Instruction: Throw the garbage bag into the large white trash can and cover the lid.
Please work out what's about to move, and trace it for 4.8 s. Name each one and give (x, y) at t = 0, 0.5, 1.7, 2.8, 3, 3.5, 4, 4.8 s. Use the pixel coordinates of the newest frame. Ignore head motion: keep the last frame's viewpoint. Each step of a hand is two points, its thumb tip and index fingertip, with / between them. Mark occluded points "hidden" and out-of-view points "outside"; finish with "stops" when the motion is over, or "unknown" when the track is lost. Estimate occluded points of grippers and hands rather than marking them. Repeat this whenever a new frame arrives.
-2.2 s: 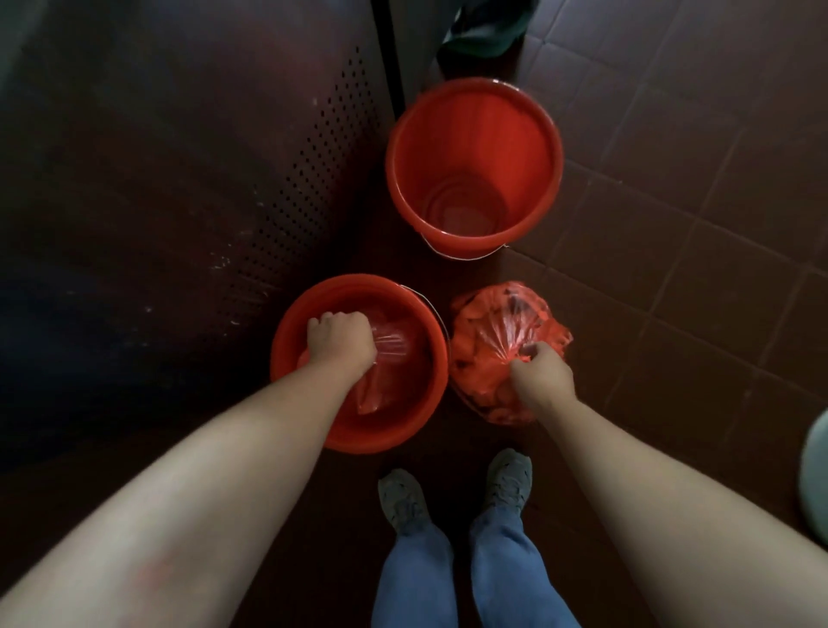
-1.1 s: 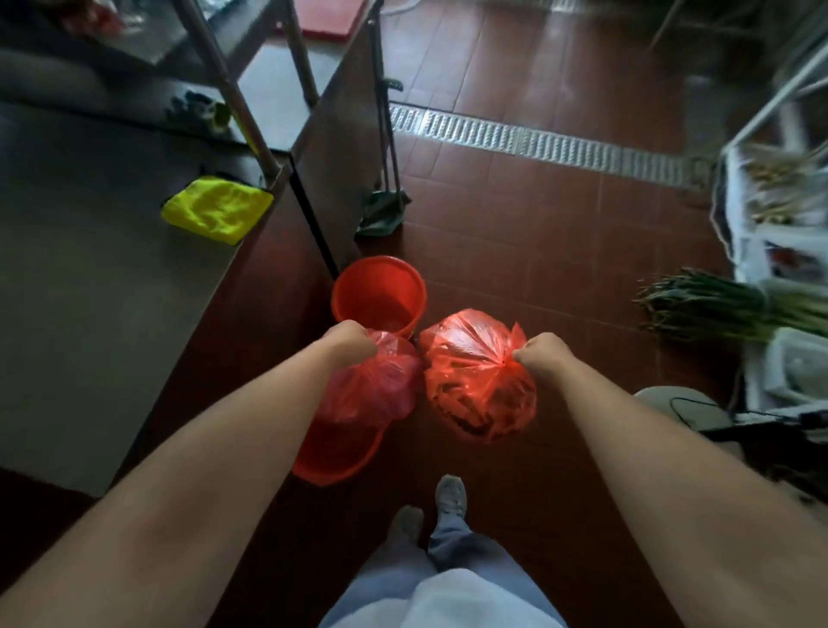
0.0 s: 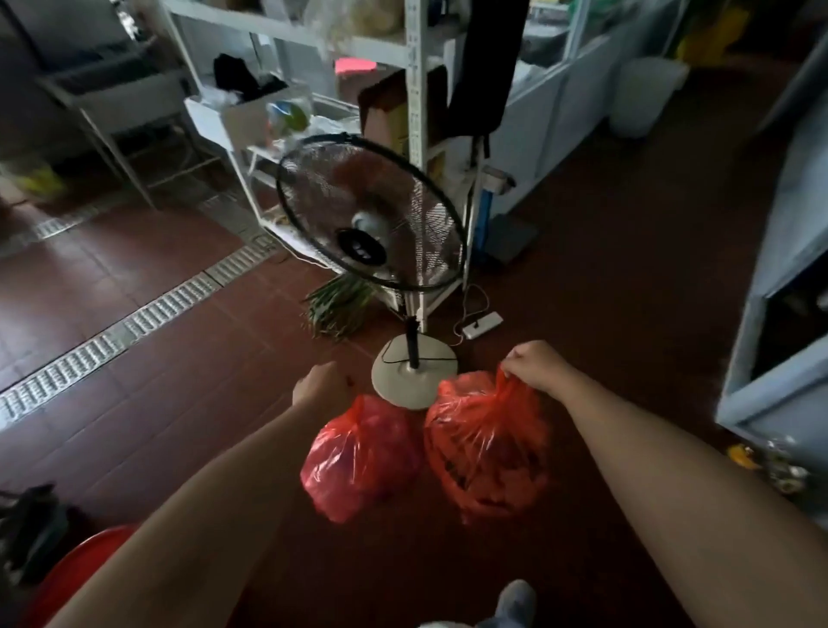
pinkish-red garbage bag: (364, 460) (543, 348) (644, 146) (667, 77) (678, 67) (691, 56) (695, 34) (722, 30)
orange-red garbage bag with dark scraps: (488, 444) (661, 331) (731, 164) (727, 84) (735, 75) (747, 54) (745, 37) (766, 25)
left hand: (353, 391)/(358, 392) (539, 282)/(531, 287) (645, 106)/(646, 109) (674, 50)/(673, 54) (676, 47)/(680, 46) (689, 31)/(688, 35) (696, 17)/(697, 19) (719, 14)/(716, 19)
right hand: (505, 370)/(507, 377) (681, 273)/(689, 280) (762, 119)/(764, 123) (756, 51)/(756, 55) (752, 50)/(752, 53) (762, 30)/(760, 34) (766, 15)/(766, 16) (777, 10)/(773, 14)

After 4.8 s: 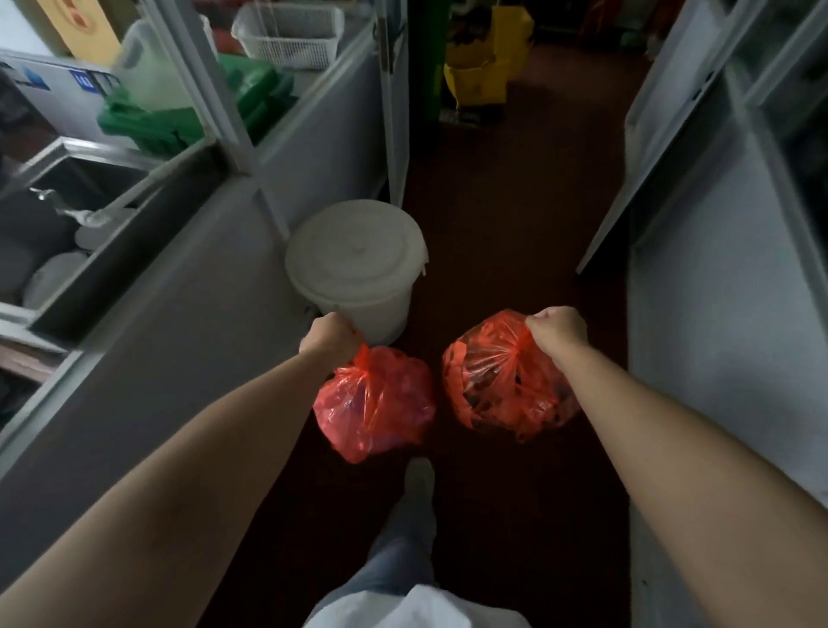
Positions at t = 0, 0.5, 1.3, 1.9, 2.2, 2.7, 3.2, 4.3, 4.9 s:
pinkish-red garbage bag: (375, 404) (417, 327) (449, 287) (442, 300) (442, 299) (448, 312) (440, 331) (454, 343) (454, 343)
orange-red garbage bag with dark scraps: (510, 377) (520, 279) (513, 194) (471, 206) (468, 213) (454, 243) (447, 272) stops
left hand: (353, 336)/(354, 344) (415, 264)/(410, 271) (439, 230)/(443, 230) (440, 256)/(440, 260) (442, 262)/(445, 265) (443, 284)/(447, 283) (440, 303)/(440, 306) (421, 281)/(408, 294) (371, 238)/(357, 245)
right hand: (530, 319)/(525, 325) (540, 233)/(538, 240) (506, 162)/(515, 164) (476, 175)/(479, 176) (468, 191)/(470, 195) (461, 227)/(463, 230) (453, 256)/(455, 258) (439, 231)/(434, 228) (392, 213)/(386, 213)

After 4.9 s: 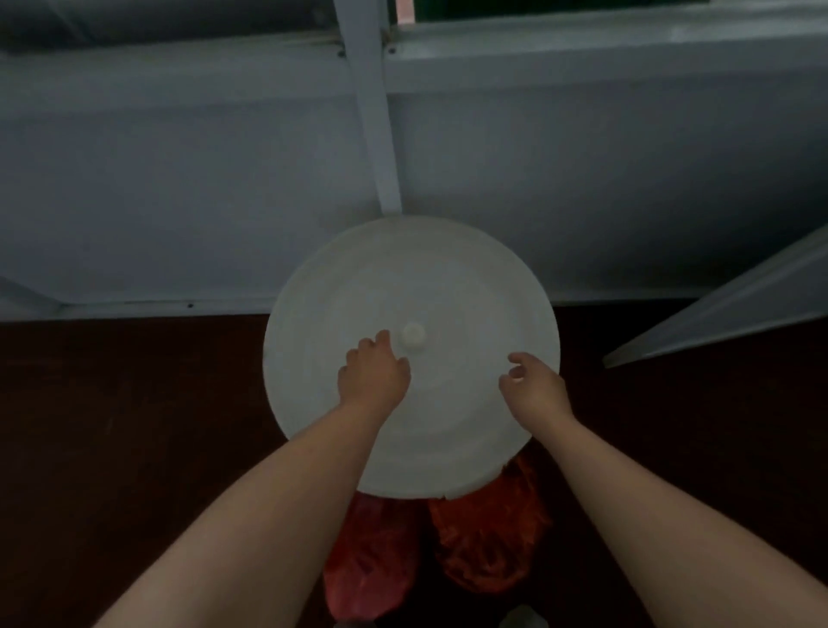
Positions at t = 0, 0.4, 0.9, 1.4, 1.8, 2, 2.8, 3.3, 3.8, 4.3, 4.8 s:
orange-red garbage bag with dark scraps: (489, 531) (489, 531) (489, 531) (489, 531) (489, 531) (492, 530) (533, 535) (672, 495) (670, 298) (424, 326) (401, 391)
round white trash can lid: (413, 347) (411, 350) (366, 374) (307, 439) (321, 450) (321, 452) (311, 476) (292, 446) (198, 431) (75, 490) (106, 550)
left hand: (403, 357)/(383, 334) (431, 333)/(411, 313) (388, 352)/(370, 334) (343, 416)/(321, 398) (343, 438)/(319, 419) (343, 437)/(319, 423) (346, 453)/(320, 433) (342, 419)/(314, 393) (251, 389)/(223, 368) (115, 442)/(83, 432) (137, 509)/(112, 502)
right hand: (505, 376)/(510, 358) (504, 368)/(498, 356) (527, 389)/(523, 375) (550, 475)/(543, 463) (468, 551)/(515, 491) (474, 525)/(510, 479) (588, 557)/(579, 552) outside outside (495, 217)/(479, 220) (405, 353)/(402, 362)

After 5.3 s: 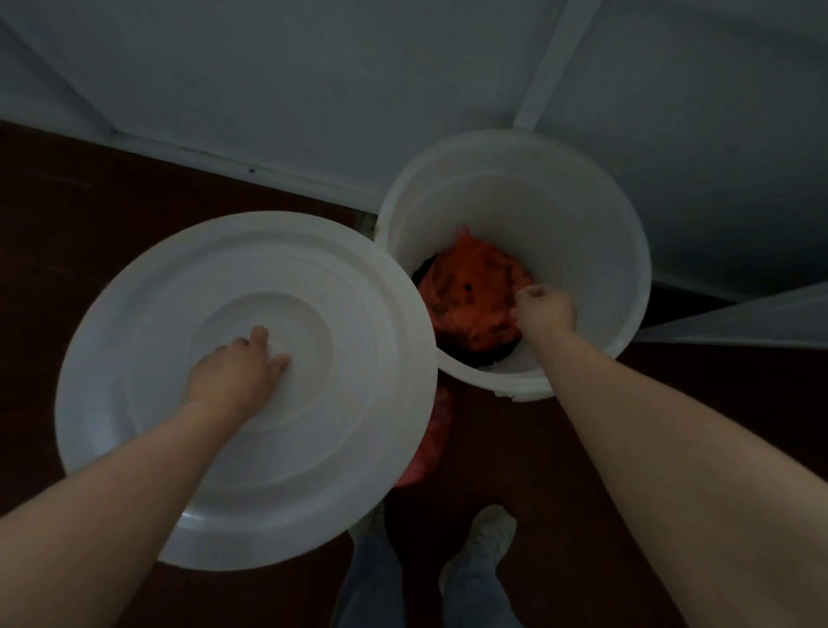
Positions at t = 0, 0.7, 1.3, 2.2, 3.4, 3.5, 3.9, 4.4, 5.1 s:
pinkish-red garbage bag: (430, 443) (430, 443) (385, 443) (320, 473) (636, 284) (648, 276) (627, 263) hidden hidden
round white trash can lid: (247, 382) (165, 568) (222, 576) (37, 612) (286, 304) (326, 296) (416, 289) (455, 270) (515, 252)
left hand: (283, 354)/(257, 341) (197, 519)/(165, 526) (246, 535)/(222, 534) (94, 539)/(60, 530) (334, 258)/(300, 241) (368, 256)/(335, 236) (446, 256)/(414, 237) (482, 251)/(457, 232) (538, 247)/(519, 229)
right hand: (521, 297)/(512, 299) (404, 415)/(404, 413) (374, 432)/(395, 417) (338, 401)/(332, 416) (682, 148)/(659, 165) (703, 156)/(671, 169) (663, 223)/(644, 229) (669, 255)/(655, 257) (661, 275)/(646, 269)

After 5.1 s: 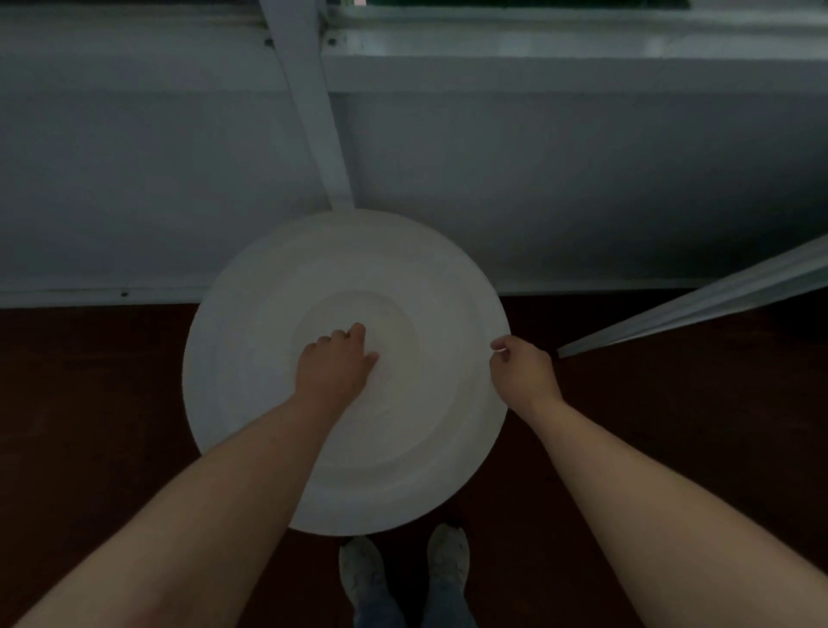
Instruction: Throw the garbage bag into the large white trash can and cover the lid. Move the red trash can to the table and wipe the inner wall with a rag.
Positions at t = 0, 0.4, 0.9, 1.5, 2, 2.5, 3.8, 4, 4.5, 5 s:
left hand: (374, 351)/(353, 334) (381, 351)/(361, 333) (381, 354)/(359, 337) (306, 393)/(282, 373) outside unknown
right hand: (502, 354)/(492, 345) (508, 362)/(500, 353) (505, 367)/(496, 359) (445, 375)/(446, 365) outside unknown

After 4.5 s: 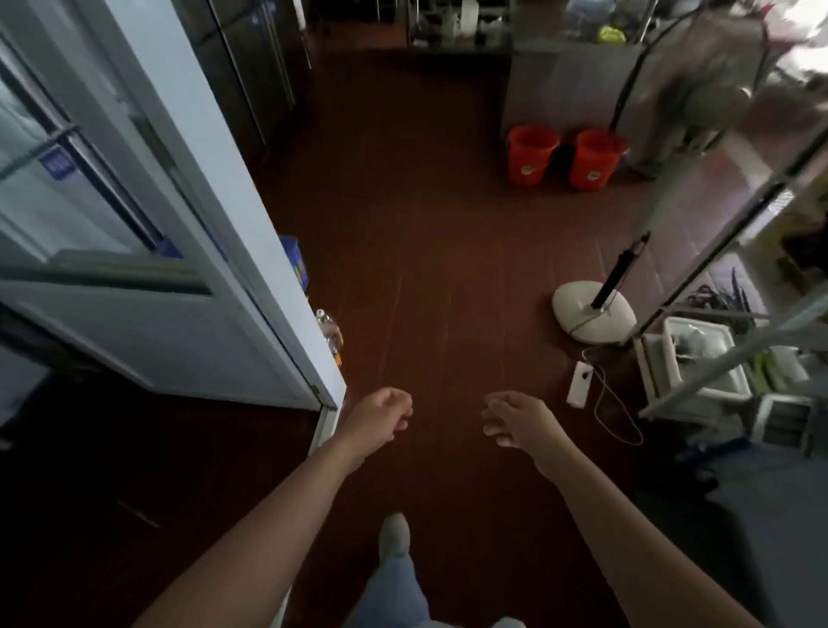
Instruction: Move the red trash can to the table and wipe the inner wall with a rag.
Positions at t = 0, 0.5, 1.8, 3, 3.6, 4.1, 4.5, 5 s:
left hand: (409, 398)/(415, 404) (420, 217)/(417, 221) (495, 53)/(494, 56) (533, 47)/(531, 51) (527, 74)/(526, 84) (514, 108)/(514, 120) (511, 118)/(510, 131) (510, 121)/(509, 135)
right hand: (494, 405)/(485, 404) (472, 225)/(469, 234) (536, 58)/(533, 62) (570, 44)/(570, 49) (581, 73)/(574, 85) (569, 115)/(562, 124) (565, 126)/(559, 137) (565, 128)/(560, 140)

